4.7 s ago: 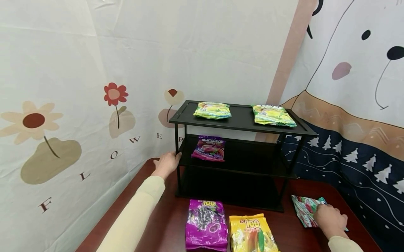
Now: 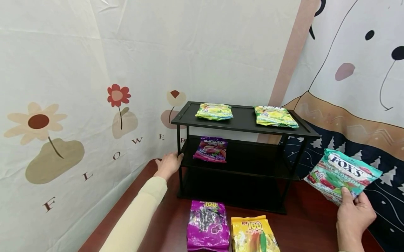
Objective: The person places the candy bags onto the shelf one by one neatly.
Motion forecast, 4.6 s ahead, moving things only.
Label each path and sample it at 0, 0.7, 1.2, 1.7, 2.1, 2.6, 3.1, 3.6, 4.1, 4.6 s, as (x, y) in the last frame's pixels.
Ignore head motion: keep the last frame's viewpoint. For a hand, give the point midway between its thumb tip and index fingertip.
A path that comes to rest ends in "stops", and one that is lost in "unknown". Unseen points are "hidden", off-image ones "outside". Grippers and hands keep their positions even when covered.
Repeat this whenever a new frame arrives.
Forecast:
teal Fox's candy bag: (342, 177) (323, 173) (304, 171) (290, 170) (280, 165) (269, 165) (265, 169) (266, 168) (266, 165) (266, 163)
right hand: (344, 184) (326, 179) (308, 178) (294, 176) (285, 170) (278, 164) (261, 170) (256, 179) stops

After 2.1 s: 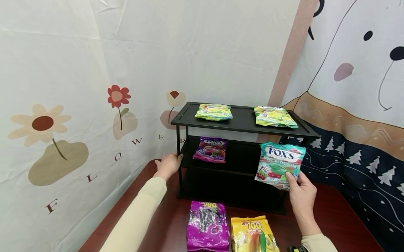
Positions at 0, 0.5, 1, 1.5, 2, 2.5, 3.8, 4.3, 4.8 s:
teal Fox's candy bag: (280, 165) (269, 165) (265, 169) (265, 168) (266, 165) (266, 163) (265, 161) stops
right hand: (285, 170) (278, 164) (261, 170) (256, 179) stops

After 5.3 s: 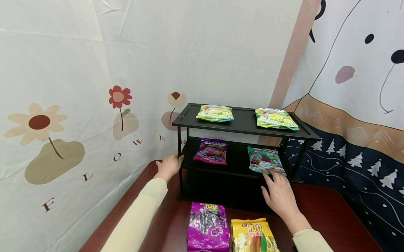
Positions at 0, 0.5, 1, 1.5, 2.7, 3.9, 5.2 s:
yellow Lot 100 candy bag: (255, 242) (255, 242) (255, 242) (255, 242) (255, 242) (258, 233) (260, 205)
right hand: (258, 180) (258, 182) (258, 182) (258, 185) (256, 229) (265, 235) (267, 197)

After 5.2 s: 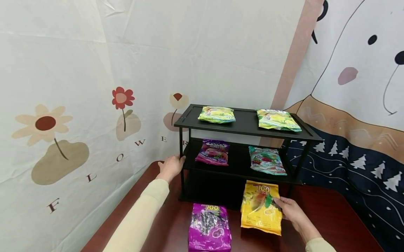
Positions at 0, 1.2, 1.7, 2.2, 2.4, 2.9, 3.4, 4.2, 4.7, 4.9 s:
yellow Lot 100 candy bag: (261, 206) (261, 200) (259, 196) (260, 196) (260, 196) (260, 195) (259, 192) stops
right hand: (269, 199) (255, 215) (252, 211) (250, 220) (250, 220) (249, 220) (248, 217) (247, 215) (252, 204) (257, 195)

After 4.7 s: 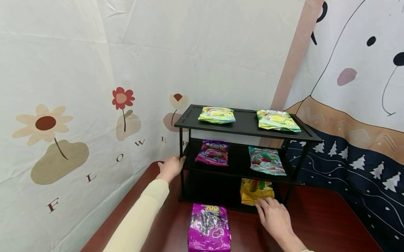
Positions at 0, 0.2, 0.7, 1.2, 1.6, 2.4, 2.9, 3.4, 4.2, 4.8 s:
left hand: (177, 156) (177, 156) (177, 156) (177, 156) (177, 156) (176, 156) (163, 163) (165, 188) (186, 215) (192, 223)
right hand: (252, 204) (257, 195) (276, 182) (294, 171) (293, 169) (290, 177) stops

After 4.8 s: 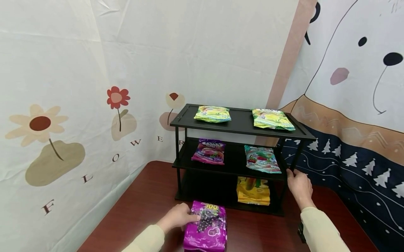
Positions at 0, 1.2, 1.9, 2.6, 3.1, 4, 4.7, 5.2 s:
purple Lot 100 candy bag: (206, 226) (205, 202) (205, 204) (205, 199) (205, 193) (205, 193) (205, 189) (206, 186)
left hand: (189, 222) (188, 192) (197, 206) (198, 211) (196, 203) (201, 218) (201, 211) (202, 207)

